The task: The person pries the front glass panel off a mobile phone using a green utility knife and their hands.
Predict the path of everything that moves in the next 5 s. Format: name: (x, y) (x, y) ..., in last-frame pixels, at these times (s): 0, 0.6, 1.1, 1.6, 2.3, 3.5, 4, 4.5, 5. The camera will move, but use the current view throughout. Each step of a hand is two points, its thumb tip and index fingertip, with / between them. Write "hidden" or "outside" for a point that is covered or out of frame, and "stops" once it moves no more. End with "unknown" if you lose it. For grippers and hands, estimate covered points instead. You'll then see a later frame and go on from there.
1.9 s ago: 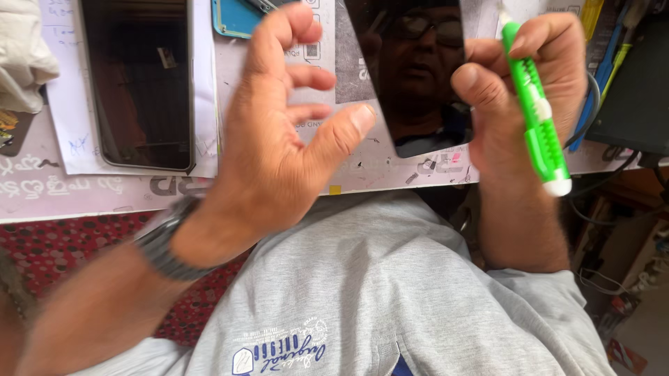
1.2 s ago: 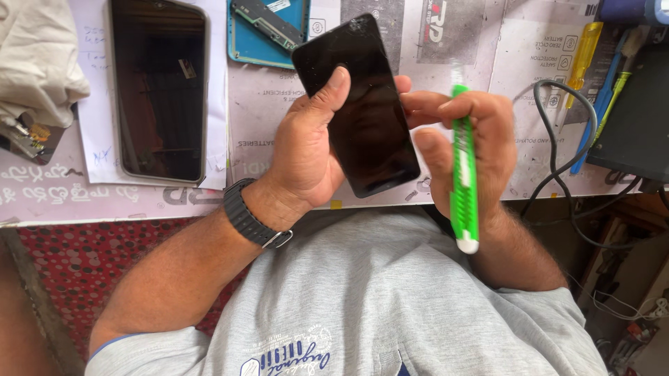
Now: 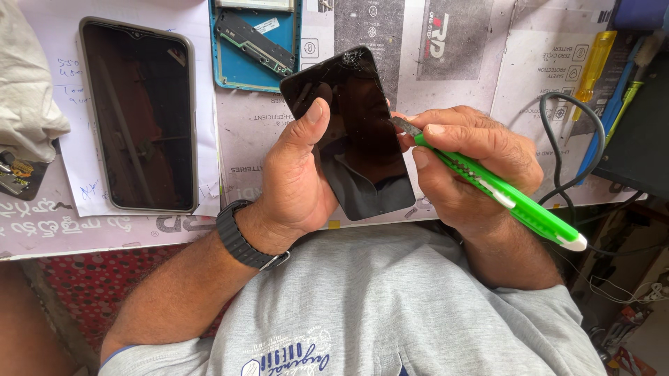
green utility knife: (489, 186) (493, 186) (488, 190) (483, 199) (469, 211) (468, 212) (470, 210) (478, 209) (472, 222)
left hand: (317, 104)/(368, 92) (312, 99)/(364, 96) (311, 99)/(370, 95) (295, 94)/(368, 105) (298, 100)/(373, 110) (297, 95)/(379, 106) (297, 94)/(379, 110) (302, 96)/(381, 113) (281, 89)/(368, 98)
right hand: (417, 142)/(429, 126) (422, 140)/(433, 126) (417, 141)/(432, 131) (410, 138)/(427, 135) (410, 140)/(418, 140) (412, 146)/(424, 150) (413, 148)/(425, 150) (420, 144)/(432, 148) (416, 166)/(427, 164)

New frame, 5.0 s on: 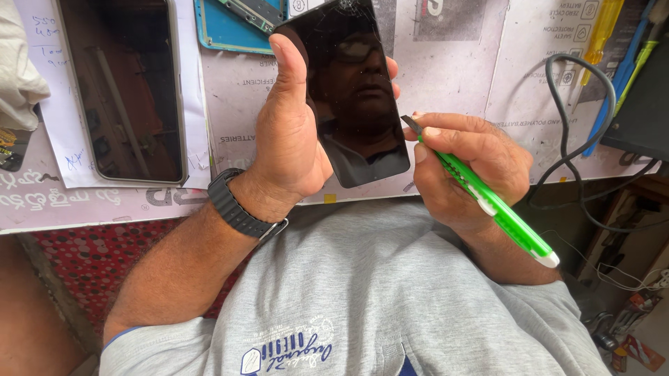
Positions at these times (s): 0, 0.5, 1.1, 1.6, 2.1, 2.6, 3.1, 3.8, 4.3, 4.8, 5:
black phone with cracked screen: (345, 94) (347, 95) (342, 86) (438, 159) (355, 125) (349, 103) (352, 92) (349, 73) (341, 72) (340, 67) (341, 66)
green utility knife: (480, 192) (466, 136) (429, 125) (429, 125) (429, 125) (444, 127) (538, 163) (492, 184) (468, 184) (465, 186) (470, 181)
left hand: (271, 48)/(367, 60) (305, 64)/(368, 57) (314, 64)/(365, 43) (251, 92)/(380, 139) (356, 136)/(391, 110) (344, 105)/(380, 79) (353, 112)/(387, 73) (362, 114)/(369, 99) (357, 108)/(360, 94) stops
right hand: (420, 135)/(432, 131) (445, 97)/(441, 88) (402, 153)/(413, 100) (487, 140)/(488, 106) (430, 100)/(475, 69) (451, 116)/(454, 89) (515, 163)/(508, 142) (442, 171)/(448, 145) (419, 155)/(429, 138) (416, 136)/(423, 124) (417, 128)/(427, 119)

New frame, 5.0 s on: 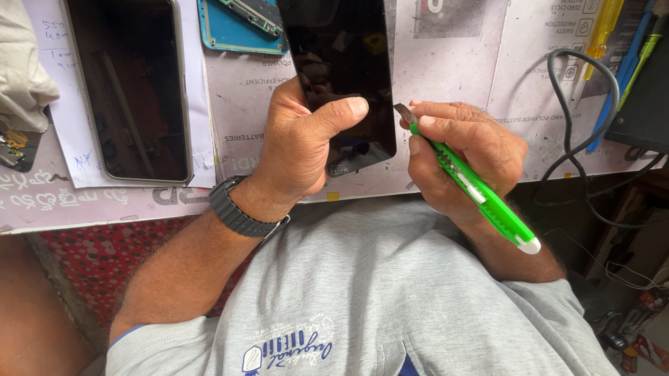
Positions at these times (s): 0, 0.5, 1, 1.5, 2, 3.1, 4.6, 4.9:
black phone with cracked screen: (341, 71) (336, 72) (350, 78) (349, 104) (339, 93) (344, 93) (349, 89) (349, 89)
green utility knife: (466, 181) (457, 180) (463, 179) (445, 186) (456, 175) (460, 133) (455, 138) (452, 152)
left hand: (359, 107)/(360, 97) (356, 108)/(357, 101) (364, 102)/(370, 79) (355, 129)/(335, 136) (353, 173)/(315, 120) (346, 173)/(338, 59) (349, 179)/(336, 64) (349, 182)/(336, 66)
right hand: (415, 130)/(425, 121) (410, 126)/(419, 123) (417, 120)/(423, 123) (398, 139)/(404, 142) (404, 129)/(411, 126) (408, 93)/(417, 85) (413, 93)/(414, 91) (415, 102)/(417, 103)

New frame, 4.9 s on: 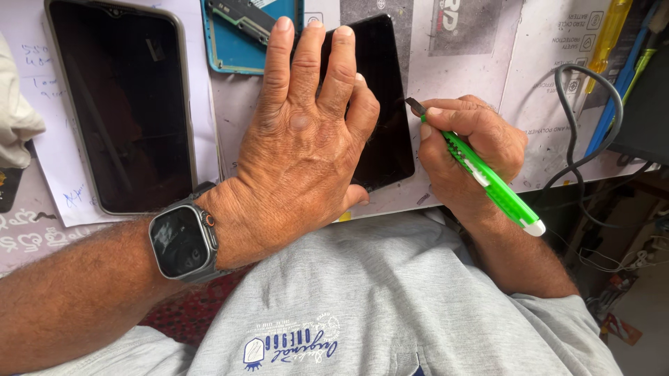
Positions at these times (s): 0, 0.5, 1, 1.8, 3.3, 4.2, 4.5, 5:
green utility knife: (475, 167) (473, 181) (475, 193) (475, 205) (488, 218) (500, 109) (493, 91) (490, 93)
right hand: (431, 114)/(435, 117) (433, 130)/(436, 133) (432, 143)/(438, 143) (433, 155)/(442, 156) (438, 171)/(446, 170) (441, 66)/(443, 60) (431, 51)/(435, 45) (429, 54)/(434, 45)

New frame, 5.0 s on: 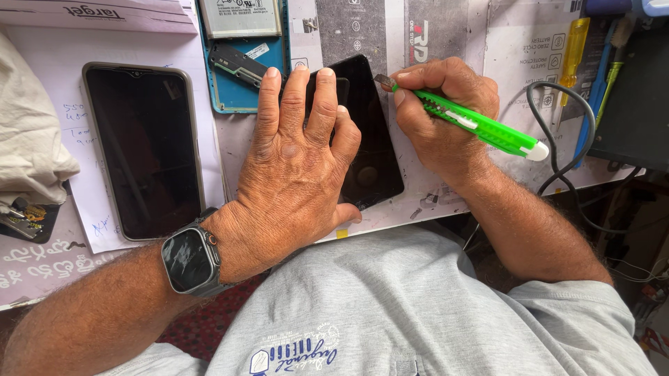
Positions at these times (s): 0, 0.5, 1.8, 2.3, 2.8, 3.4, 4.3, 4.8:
green utility knife: (461, 117) (449, 132) (457, 165) (461, 181) (463, 197) (466, 209) (468, 217) (468, 221)
right hand: (403, 88)/(405, 81) (397, 95)/(402, 91) (411, 123)/(417, 123) (415, 140)/(420, 141) (419, 155)/(424, 156) (422, 167)/(427, 169) (422, 175)/(428, 176) (423, 178)/(431, 180)

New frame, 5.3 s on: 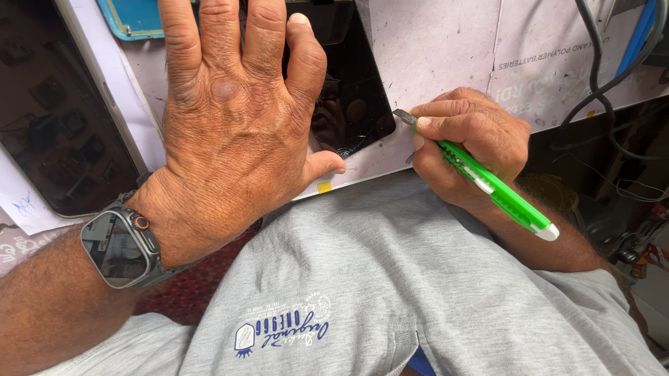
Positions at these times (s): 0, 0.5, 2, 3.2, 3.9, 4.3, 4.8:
black phone with cracked screen: (318, 50) (318, 50) (318, 50) (318, 50) (319, 78) (323, 77) (342, 72)
green utility knife: (475, 174) (474, 183) (530, 151) (515, 23) (454, 20) stops
left hand: (339, 161)/(289, 30) (338, 160)/(286, 32) (336, 160)/(282, 37) (335, 182)/(294, 41) (338, 176)/(291, 36) (337, 174)/(277, 34) (346, 179)/(298, 17)
right hand: (421, 122)/(426, 126) (421, 131)/(424, 132) (449, 120)/(457, 99) outside (388, 55)/(381, 18) (353, 76)/outside (367, 39)/(366, 3)

